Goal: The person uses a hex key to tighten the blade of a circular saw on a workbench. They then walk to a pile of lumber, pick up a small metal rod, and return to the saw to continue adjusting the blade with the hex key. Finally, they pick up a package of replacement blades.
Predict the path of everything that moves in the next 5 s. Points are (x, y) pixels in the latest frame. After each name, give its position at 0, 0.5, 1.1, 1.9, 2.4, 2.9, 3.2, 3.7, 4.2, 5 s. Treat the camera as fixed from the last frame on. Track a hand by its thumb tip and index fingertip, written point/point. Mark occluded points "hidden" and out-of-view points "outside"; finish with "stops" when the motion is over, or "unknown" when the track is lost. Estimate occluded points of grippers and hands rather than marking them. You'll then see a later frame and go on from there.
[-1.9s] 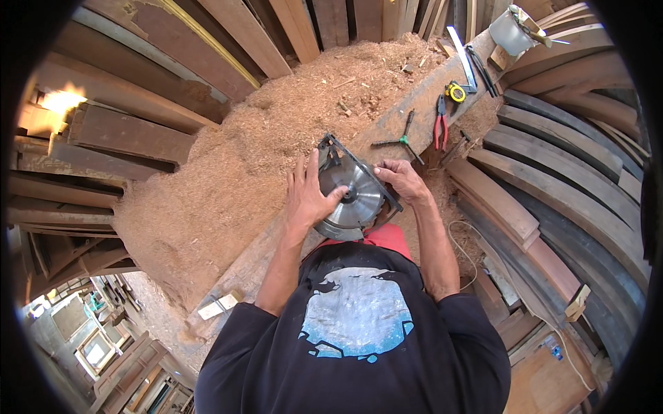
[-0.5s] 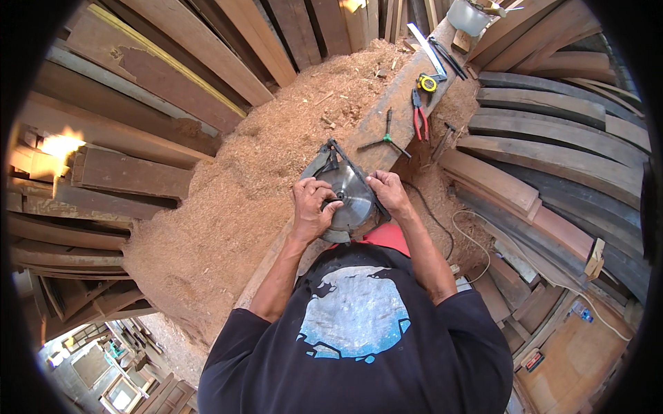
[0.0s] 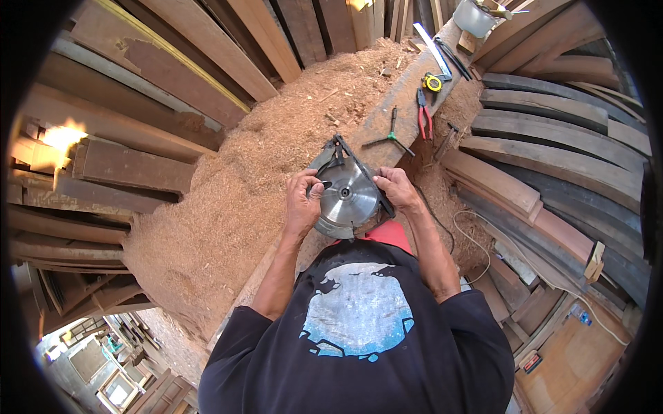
black round blade washer: (325, 185) (324, 187) (315, 200) (310, 191) (307, 186) (313, 191) (310, 193) (313, 193) hidden hidden
left hand: (322, 183)/(318, 182) (320, 184)/(317, 186) (308, 180)/(312, 189) (300, 171)/(297, 187) (291, 177)/(303, 181) (311, 188)/(312, 184) (309, 191)/(310, 187) (307, 194)/(309, 191) (320, 154)/(314, 142) (332, 181)/(305, 151)
right hand: (372, 179)/(372, 185) (373, 179)/(369, 183) (374, 179)/(373, 185) (377, 187)/(370, 185) (390, 175)/(386, 173) (381, 172)/(382, 166) (372, 174)/(365, 170) (372, 175)/(367, 174) stops

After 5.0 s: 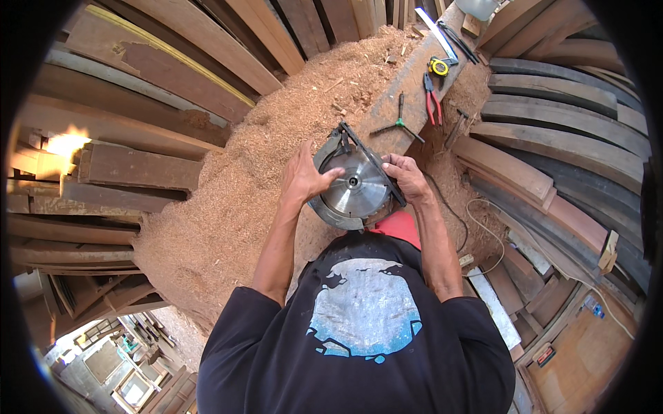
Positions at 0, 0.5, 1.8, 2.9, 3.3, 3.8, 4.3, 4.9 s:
left hand: (340, 171)/(311, 141) (338, 177)/(317, 158) (329, 161)/(314, 149) (348, 158)/(333, 136) (341, 165)/(325, 155) (330, 156)/(320, 152) (327, 152)/(311, 148) (332, 144)/(324, 136)

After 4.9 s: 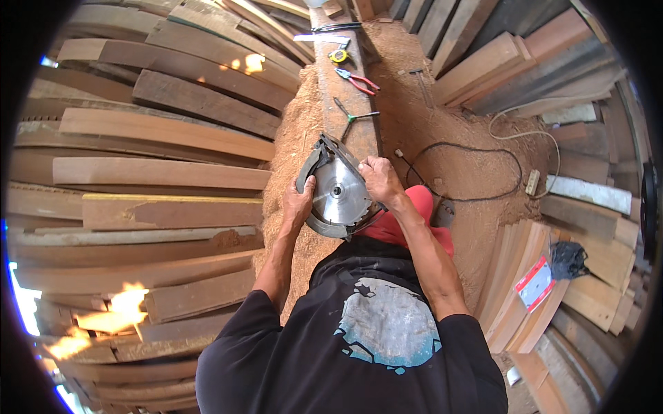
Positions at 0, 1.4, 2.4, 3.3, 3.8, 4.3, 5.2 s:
red and white saw blade package: (535, 284) (535, 284) (535, 284) (535, 284) (535, 284) (528, 297) (415, 272)
left hand: (312, 177)/(308, 178) (312, 180)/(310, 170) (313, 184)/(316, 171) (390, 229)/(395, 231) (430, 264)/(435, 259) (435, 268)/(439, 262) (410, 244)/(483, 241)
right hand: (361, 165)/(360, 171) (366, 167)/(365, 163) (416, 173)/(410, 171) (494, 271)/(493, 271) (508, 289)/(500, 287) (505, 305)/(504, 303) (413, 268)/(408, 255)

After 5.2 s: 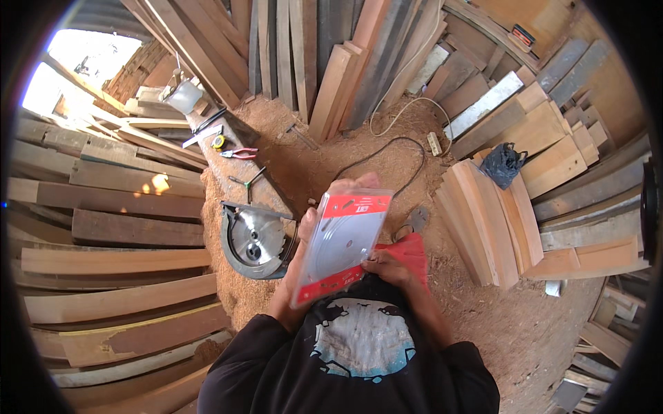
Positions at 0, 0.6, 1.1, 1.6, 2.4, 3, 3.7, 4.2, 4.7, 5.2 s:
red and white saw blade package: (342, 244) (325, 278) (314, 284) (308, 285) (342, 247) (325, 269) (318, 288) (347, 258) (347, 255) (352, 239)
left hand: (300, 208)/(366, 174) (317, 257)/(364, 210) (308, 266)/(364, 220) (305, 269)/(358, 223) (325, 232)/(332, 239) (345, 233)/(353, 218) (360, 235)/(356, 235) (356, 197)/(374, 187) (347, 182)/(360, 179) (348, 164)/(358, 172)
right hand: (364, 265)/(354, 259) (354, 236)/(343, 211) (348, 240)/(344, 227) (345, 239)/(346, 236) (375, 191)/(374, 197) (360, 218)/(362, 209) (357, 250)/(357, 244) (376, 192)/(379, 189) (361, 232)/(367, 233) (358, 257)/(360, 257)

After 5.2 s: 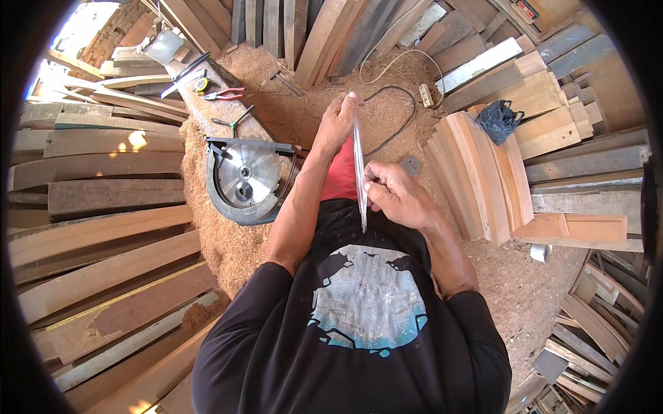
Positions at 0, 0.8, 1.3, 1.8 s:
red and white saw blade package: (359, 171) (362, 167) (363, 180) (354, 208)
left hand: (352, 94)/(361, 105) (346, 94)/(352, 110) (355, 103)/(377, 112) (368, 154)/(393, 123)
right hand: (367, 191)/(368, 192) (376, 207)/(378, 191) (395, 164)/(405, 144) (399, 155)/(402, 132)

